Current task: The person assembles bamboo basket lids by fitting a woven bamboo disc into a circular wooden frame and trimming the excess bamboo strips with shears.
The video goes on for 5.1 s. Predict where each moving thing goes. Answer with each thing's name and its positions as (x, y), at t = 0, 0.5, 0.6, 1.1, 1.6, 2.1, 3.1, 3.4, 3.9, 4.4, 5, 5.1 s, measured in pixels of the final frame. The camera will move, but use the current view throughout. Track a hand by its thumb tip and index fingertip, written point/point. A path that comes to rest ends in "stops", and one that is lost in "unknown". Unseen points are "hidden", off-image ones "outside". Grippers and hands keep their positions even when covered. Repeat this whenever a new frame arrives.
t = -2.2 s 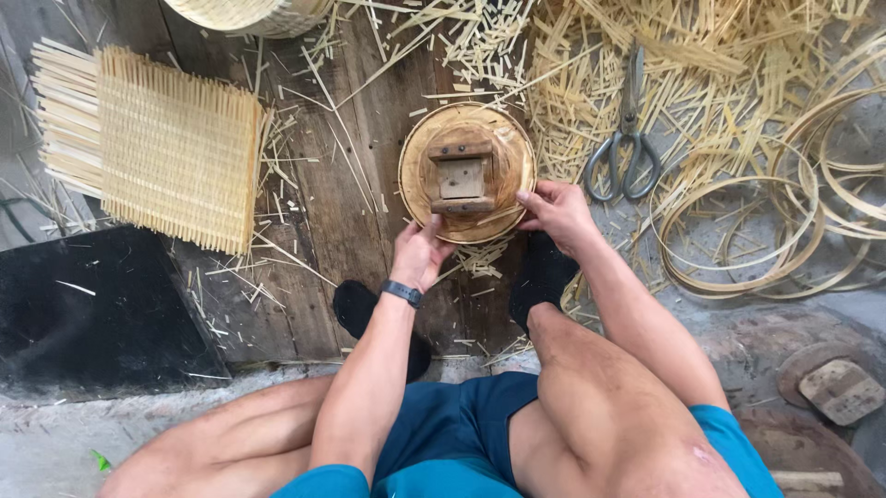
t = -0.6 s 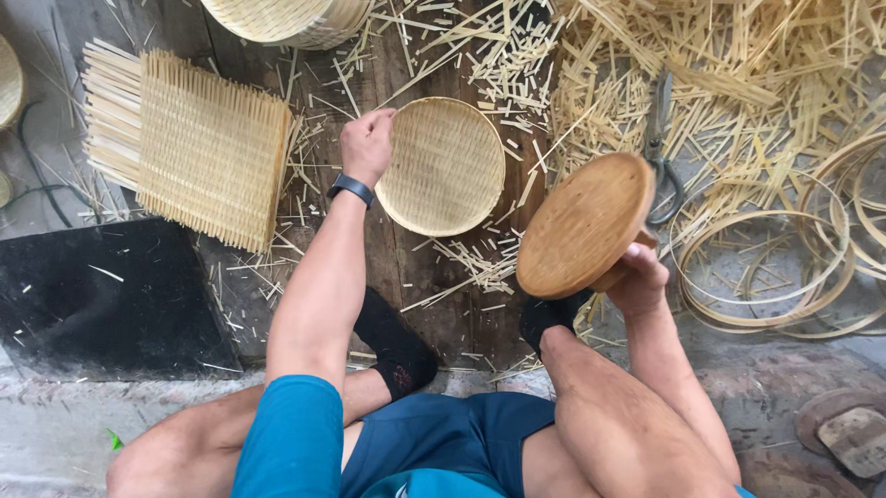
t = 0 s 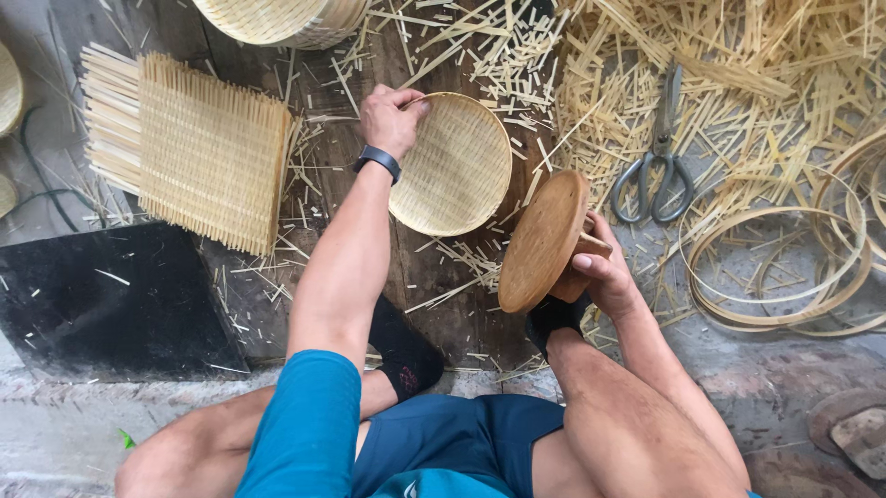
round wooden mold with handle: (548, 242) (539, 246) (540, 244) (550, 238) (556, 235) (489, 182) (478, 164) (478, 164) (478, 164) hidden hidden hidden
round woven bamboo lid: (447, 163) (439, 166) (437, 156) outside outside outside stops
woven bamboo mat: (205, 152) (205, 152) (205, 152) (205, 152) (205, 152) (205, 152) (231, 154) (241, 151) (46, 189) (482, 165) (487, 165) (477, 159)
left hand: (428, 106)/(420, 96) (504, 221)/(492, 186) (476, 216)/(484, 193) (263, 32)/(272, 3) (281, 27)/(287, 6) (406, 173)/(420, 166) (319, 216)/(281, 185) (316, 223)/(271, 184) (180, 254)/(128, 233) (448, 269)/(463, 240) (413, 182)/(384, 139) (473, 235)/(487, 170)
right hand: (585, 261)/(572, 209) (578, 269)/(569, 213) (580, 269)/(570, 213) (588, 257)/(573, 210) (594, 252)/(575, 216) (572, 193)/(528, 190) (552, 215)/(533, 218) (557, 215)/(537, 218) (565, 214)/(546, 217) (547, 182)/(550, 168) (552, 180)/(557, 169) (552, 180)/(557, 170)

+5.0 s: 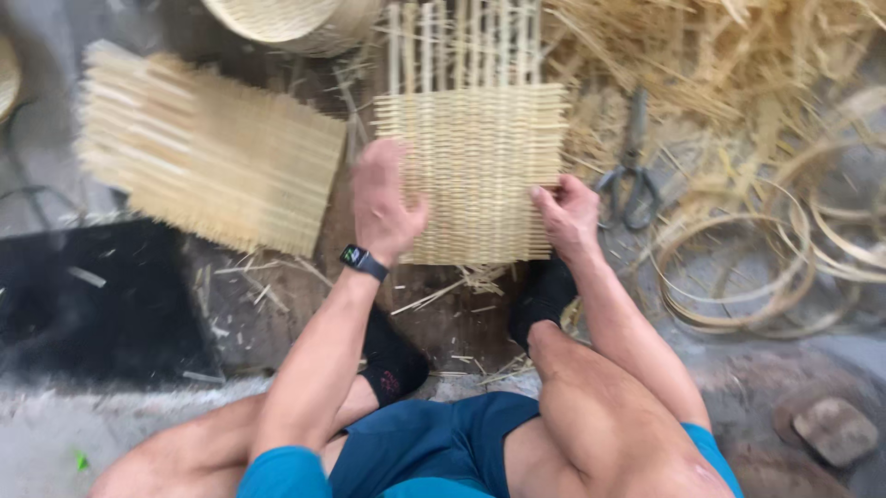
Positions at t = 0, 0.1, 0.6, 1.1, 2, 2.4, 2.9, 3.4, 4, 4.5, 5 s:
woven bamboo mat: (473, 173) (466, 167) (462, 156) (462, 178) (462, 178) (462, 178) (462, 178) (462, 178) (462, 178) (462, 178) (488, 154)
thin bamboo hoop: (731, 246) (731, 246) (740, 251) (785, 195) (475, 196) (452, 178) (461, 172) (461, 172) (466, 166) (463, 172) (483, 161)
left hand: (405, 186)/(379, 145) (461, 237)/(475, 174) (449, 242)/(469, 186) (659, 354)/(673, 299) (359, 176)/(379, 201) (340, 171)/(359, 197) (398, 175)/(389, 170) (398, 176)/(392, 172) (401, 169)/(394, 168) (396, 175)/(390, 174) (475, 96)/(477, 83)
right hand: (532, 188)/(537, 180) (533, 189)/(537, 180) (676, 294)/(679, 278) (819, 272)/(799, 277) (590, 143)/(589, 202) (581, 153)/(543, 168) (530, 164)/(538, 157) (533, 168)/(539, 160) (534, 164)/(542, 156) (536, 164)/(543, 158) (439, 233)/(433, 183)

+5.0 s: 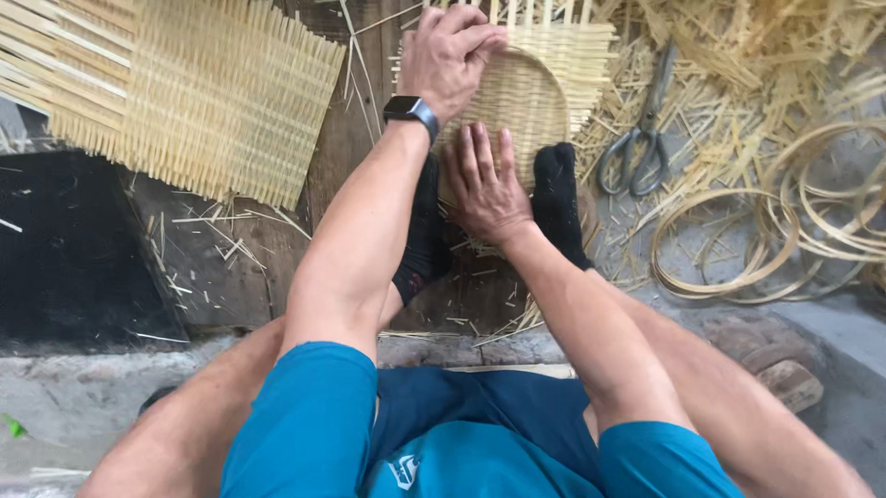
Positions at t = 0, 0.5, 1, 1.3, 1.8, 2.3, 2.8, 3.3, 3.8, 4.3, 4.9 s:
round wooden mold with handle: hidden hidden hidden hidden (482, 135) (476, 147) (466, 146) (469, 151) (479, 167) (475, 128) (494, 131)
woven bamboo mat: (509, 113) (487, 121) (485, 129) (518, 125) (483, 141) (481, 151) (467, 154) (470, 159) (479, 170) (476, 133) (492, 135)
thin bamboo hoop: (498, 122) (486, 123) (483, 129) (511, 141) (481, 138) (476, 150) (466, 149) (469, 154) (479, 169) (475, 131) (493, 133)
large metal shears: (644, 131) (644, 131) (644, 131) (644, 131) (624, 136) (660, 165) (602, 156) (561, 173) (543, 169) (604, 206) (582, 159)
left hand: (502, 49)/(504, 35) (492, 31)/(484, 41) (496, 76)/(471, 33) (482, 152)/(510, 112) (497, 158)/(426, 96) (496, 187)/(470, 101) (466, 189)/(496, 108) (483, 208)/(502, 136) (459, 210)/(513, 190) (496, 143)/(500, 94) (501, 156)/(516, 99)
right hand: (443, 195)/(447, 140) (516, 46)/(522, 27) (639, 32)/(617, 19) (770, 158)/(760, 172) (603, 182)/(634, 161) (616, 206)/(620, 206) (563, 190)/(568, 192) (538, 202)/(542, 207) (540, 184)/(554, 191) (585, 225)/(605, 226) (584, 183)/(607, 184)

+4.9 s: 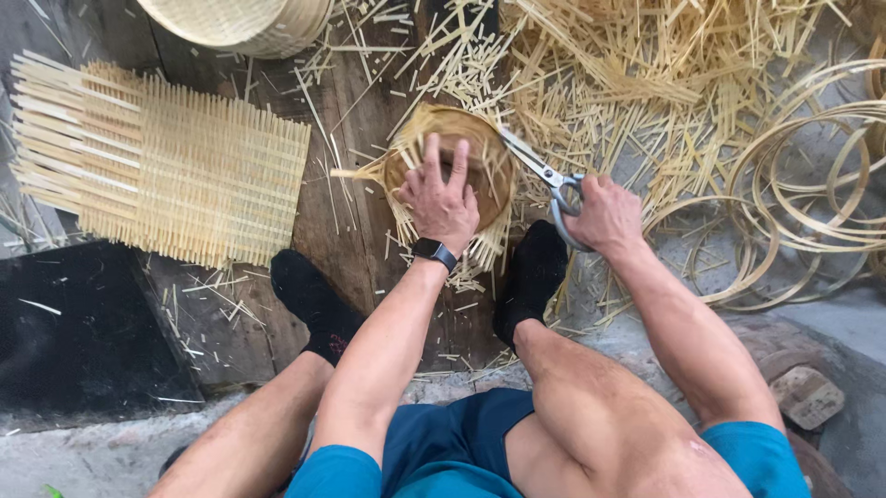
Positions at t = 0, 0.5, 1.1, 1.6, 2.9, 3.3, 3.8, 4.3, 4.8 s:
round wooden mold with handle: (451, 170) (468, 184) (462, 177) (459, 182) (461, 183) (452, 181) (462, 184) stops
woven bamboo mat: (448, 174) (465, 185) (461, 177) (459, 182) (460, 183) (450, 181) (461, 184) stops
thin bamboo hoop: (451, 172) (468, 185) (462, 177) (459, 182) (461, 183) (452, 181) (462, 184) stops
large metal shears: (552, 180) (544, 154) (537, 146) (551, 160) (546, 155) (537, 152) (544, 158) stops
left hand: (466, 190)/(465, 139) (469, 202)/(504, 165) (496, 194)/(462, 154) (482, 222)/(482, 174) (482, 231)/(472, 152) (500, 189)/(437, 142) (492, 220)/(486, 154) (474, 236)/(495, 184) (474, 226)/(457, 143)
right hand: (557, 202)/(584, 199) (557, 178)/(586, 165) (550, 172)/(578, 149) (572, 174)/(589, 170) (571, 182)/(581, 144) (568, 186)/(573, 159) (556, 180)/(591, 165) (570, 179)/(586, 175) (568, 176)/(587, 162)

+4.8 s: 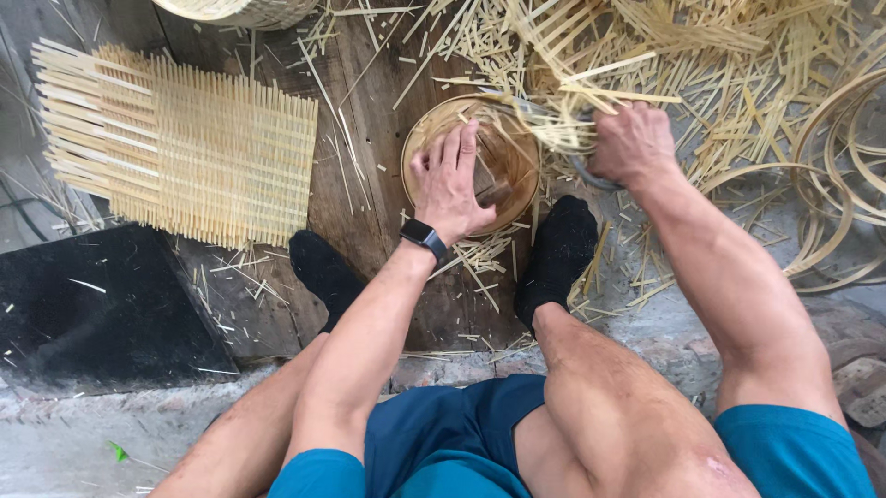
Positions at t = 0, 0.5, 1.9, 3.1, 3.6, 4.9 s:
round wooden mold with handle: (471, 165) (471, 168) (485, 183) (484, 156) (473, 160) (554, 168)
woven bamboo mat: (471, 165) (470, 169) (485, 183) (479, 160) (466, 166) (449, 154)
thin bamboo hoop: (471, 165) (470, 169) (485, 183) (479, 160) (466, 166) (449, 154)
large metal shears: (565, 130) (565, 128) (617, 100) stops
left hand: (491, 206)/(469, 117) (471, 224)/(496, 134) (482, 113)/(470, 109) (425, 189)/(433, 182) (432, 200)/(414, 172) (379, 146)/(411, 150)
right hand: (595, 148)/(617, 131) (599, 148)/(613, 144) (542, 171)/(554, 156) (540, 183)/(533, 179) (532, 184)/(537, 181) (574, 202)/(560, 164)

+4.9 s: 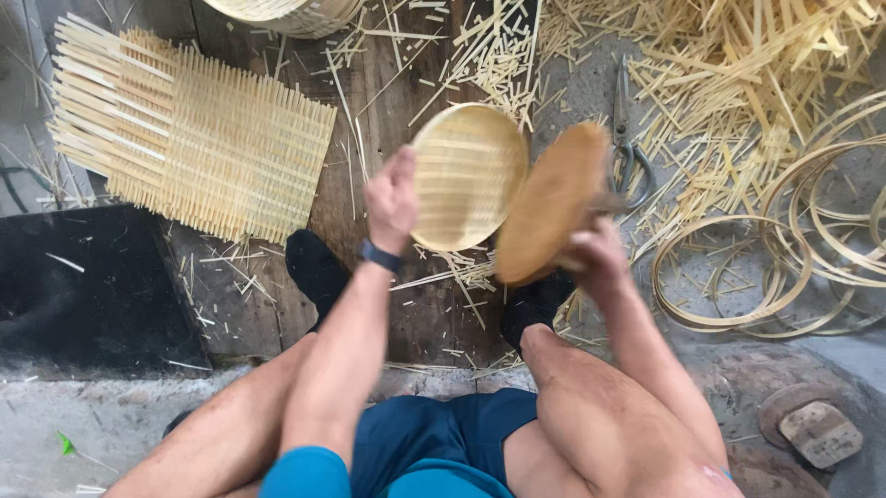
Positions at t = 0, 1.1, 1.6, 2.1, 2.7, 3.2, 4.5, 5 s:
round wooden mold with handle: (555, 203) (621, 170) (622, 177) (469, 174) (467, 161) hidden hidden hidden
woven bamboo mat: (467, 177) outside outside outside outside outside outside hidden
woven bamboo mat: (233, 147) (233, 147) (233, 147) (233, 147) (144, 129) (462, 169) (460, 148) (453, 149)
thin bamboo hoop: (467, 177) outside outside (246, 1) (246, 1) (246, 1) hidden hidden
left hand: (399, 161)/(425, 169) (252, 26)/(276, 4) (271, 25)/outside (389, 157)/(394, 139) (205, 186)/(164, 158) (463, 264)/(477, 231) (449, 237)/(475, 179) (448, 229)/(466, 163)
right hand: (576, 236)/(563, 200) (596, 189)/(655, 178) (601, 192)/(659, 181) (508, 197)/(500, 195) (537, 210)/(525, 215) (526, 186)/(532, 171) (647, 282)/(677, 282) (715, 301)/(746, 312)

